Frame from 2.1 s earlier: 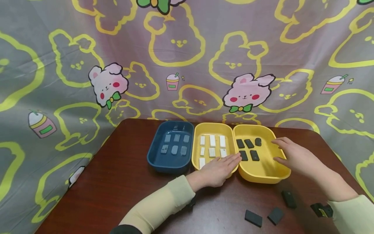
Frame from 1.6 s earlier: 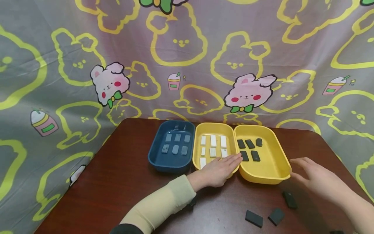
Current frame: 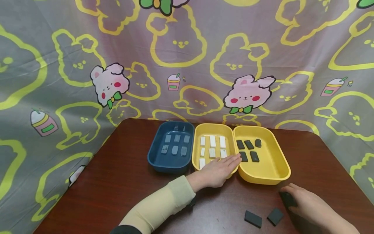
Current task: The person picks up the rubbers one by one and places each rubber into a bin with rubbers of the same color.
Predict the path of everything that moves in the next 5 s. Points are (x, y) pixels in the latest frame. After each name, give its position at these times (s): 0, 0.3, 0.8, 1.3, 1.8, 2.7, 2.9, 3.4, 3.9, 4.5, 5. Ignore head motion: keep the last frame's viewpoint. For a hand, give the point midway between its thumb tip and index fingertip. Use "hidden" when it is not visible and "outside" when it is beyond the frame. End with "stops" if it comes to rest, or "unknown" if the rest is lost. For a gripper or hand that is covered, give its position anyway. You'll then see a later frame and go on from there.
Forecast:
black rectangular rubber: (288, 200) (287, 199) (298, 189) (303, 166) (286, 152) (265, 156) stops
right hand: (285, 202) (284, 202) (295, 191) (299, 168) (282, 154) (264, 159) (263, 158) (262, 158) (263, 154) (267, 172) (252, 199)

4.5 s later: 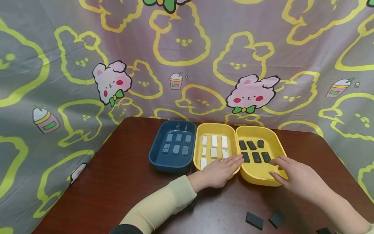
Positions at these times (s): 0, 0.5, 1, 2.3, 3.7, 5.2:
long black rectangular rubber: (254, 220) (254, 220) (252, 216) (251, 219) (261, 159) (249, 165)
right hand: (270, 174) (255, 201) (244, 220) (250, 224) (258, 163) (248, 168)

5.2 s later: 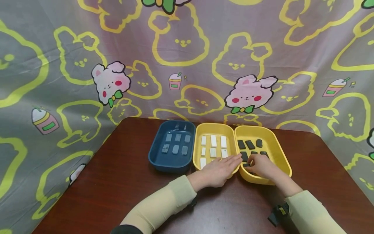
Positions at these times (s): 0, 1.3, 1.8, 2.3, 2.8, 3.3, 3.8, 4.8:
short black rubber: (274, 219) (274, 219) (274, 219) (274, 219) (275, 216) (278, 215) (277, 215) (285, 187)
right hand: (247, 167) (285, 190) (283, 207) (270, 216) (267, 219) (271, 220) (271, 221) (281, 190)

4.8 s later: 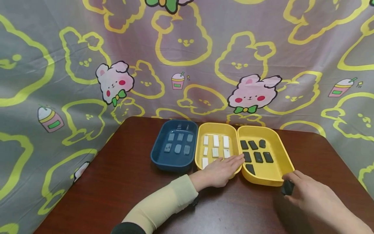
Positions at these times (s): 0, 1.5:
short black rubber: (288, 188) (262, 170)
right hand: (284, 192) (263, 174)

